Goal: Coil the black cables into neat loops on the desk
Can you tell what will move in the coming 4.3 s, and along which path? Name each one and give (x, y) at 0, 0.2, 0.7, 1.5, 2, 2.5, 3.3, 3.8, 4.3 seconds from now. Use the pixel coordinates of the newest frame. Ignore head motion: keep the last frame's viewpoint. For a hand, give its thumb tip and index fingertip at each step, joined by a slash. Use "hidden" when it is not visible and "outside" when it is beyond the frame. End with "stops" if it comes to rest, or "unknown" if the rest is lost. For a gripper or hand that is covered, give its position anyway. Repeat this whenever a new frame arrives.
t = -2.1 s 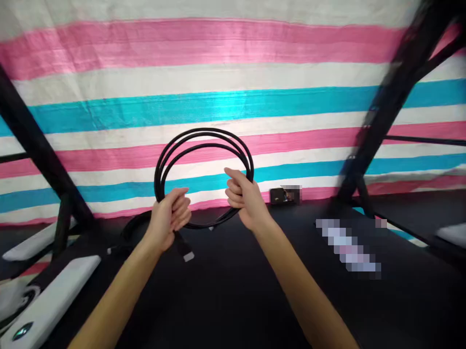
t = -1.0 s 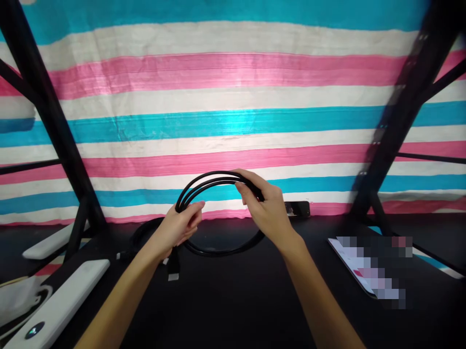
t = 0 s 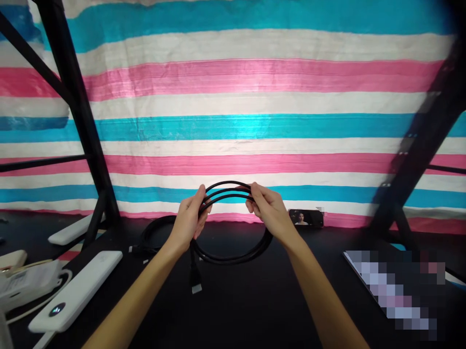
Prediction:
black HDMI cable: (231, 223) (234, 224) (231, 224) (231, 229) (234, 234) (234, 235) (232, 225) (233, 226) (227, 224)
left hand: (207, 185)/(207, 212) (212, 188)/(211, 213) (223, 202)/(220, 186) (218, 197)/(223, 191) (220, 194)/(224, 195) (216, 189)/(212, 215) (209, 186)/(201, 214) (209, 188)/(203, 218) (201, 181)/(193, 210)
right hand: (252, 183)/(241, 200) (251, 184)/(237, 183) (253, 185)/(239, 171) (249, 190)/(235, 178) (242, 195)/(228, 184) (239, 198)/(228, 185) (243, 193)/(235, 184) (244, 193)/(235, 184) (241, 187)/(239, 195)

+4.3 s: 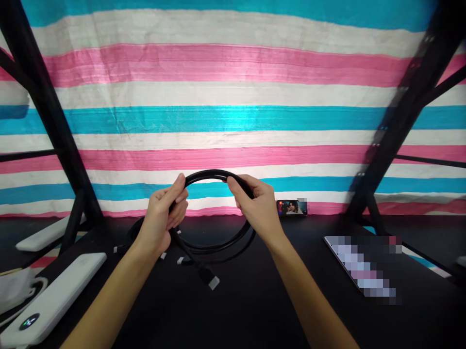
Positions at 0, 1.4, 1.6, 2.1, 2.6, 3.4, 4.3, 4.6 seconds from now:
black HDMI cable: (213, 217) (245, 171) (226, 178) (217, 190) (215, 194) (223, 206) (219, 209) (217, 211)
right hand: (227, 179)/(225, 187) (271, 170)/(268, 213) (251, 173)/(254, 211) (243, 169)/(242, 160) (252, 168)/(239, 176) (249, 169)/(237, 181) (235, 179)/(227, 165) (227, 184)/(221, 174)

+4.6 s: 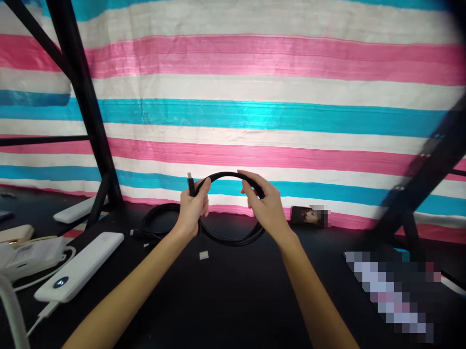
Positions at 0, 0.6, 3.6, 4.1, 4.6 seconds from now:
black HDMI cable: (229, 208) (237, 191) (234, 235) stops
left hand: (212, 178)/(204, 192) (223, 194)/(223, 207) unknown
right hand: (245, 182)/(239, 171) (254, 190)/(251, 185) unknown

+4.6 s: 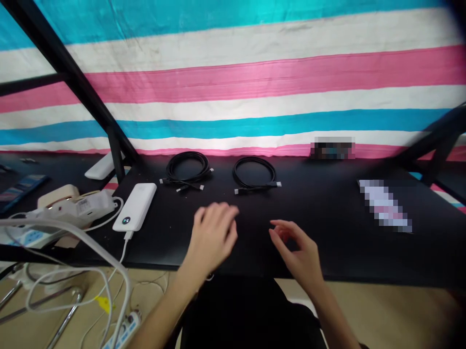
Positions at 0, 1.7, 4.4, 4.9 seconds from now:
black HDMI cable: (186, 169) hidden hidden (273, 237)
right hand: (271, 230)/(270, 222) (306, 253)/(298, 245) unknown

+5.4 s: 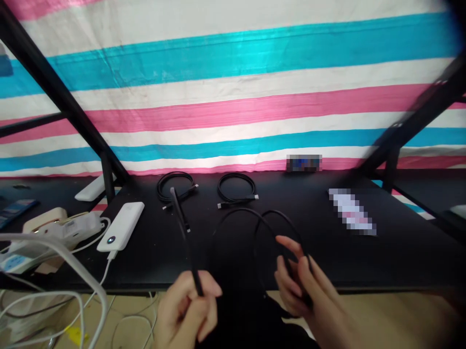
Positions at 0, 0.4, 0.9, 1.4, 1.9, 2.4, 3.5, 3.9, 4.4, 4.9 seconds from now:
black HDMI cable: (237, 238) (252, 227) (276, 247) (299, 242) (252, 229) (255, 239) (271, 231) (275, 255) (239, 258) (224, 235)
left hand: (193, 283)/(211, 292) (154, 281)/(170, 288) (254, 267)/(264, 264) (238, 243)/(215, 202) (217, 221)/(220, 235) (233, 217)/(221, 242) (226, 224)/(227, 225) (215, 238)/(195, 231) (207, 247)/(203, 282) (200, 222)/(207, 228)
right hand: (299, 254)/(274, 238) (341, 250)/(326, 249) (271, 282)/(266, 246) (341, 268)/(335, 306) (286, 230)/(274, 235) (275, 220)/(271, 202) (313, 228)/(310, 216) (327, 272)/(327, 263) (281, 238)/(276, 219) (244, 222)/(243, 220)

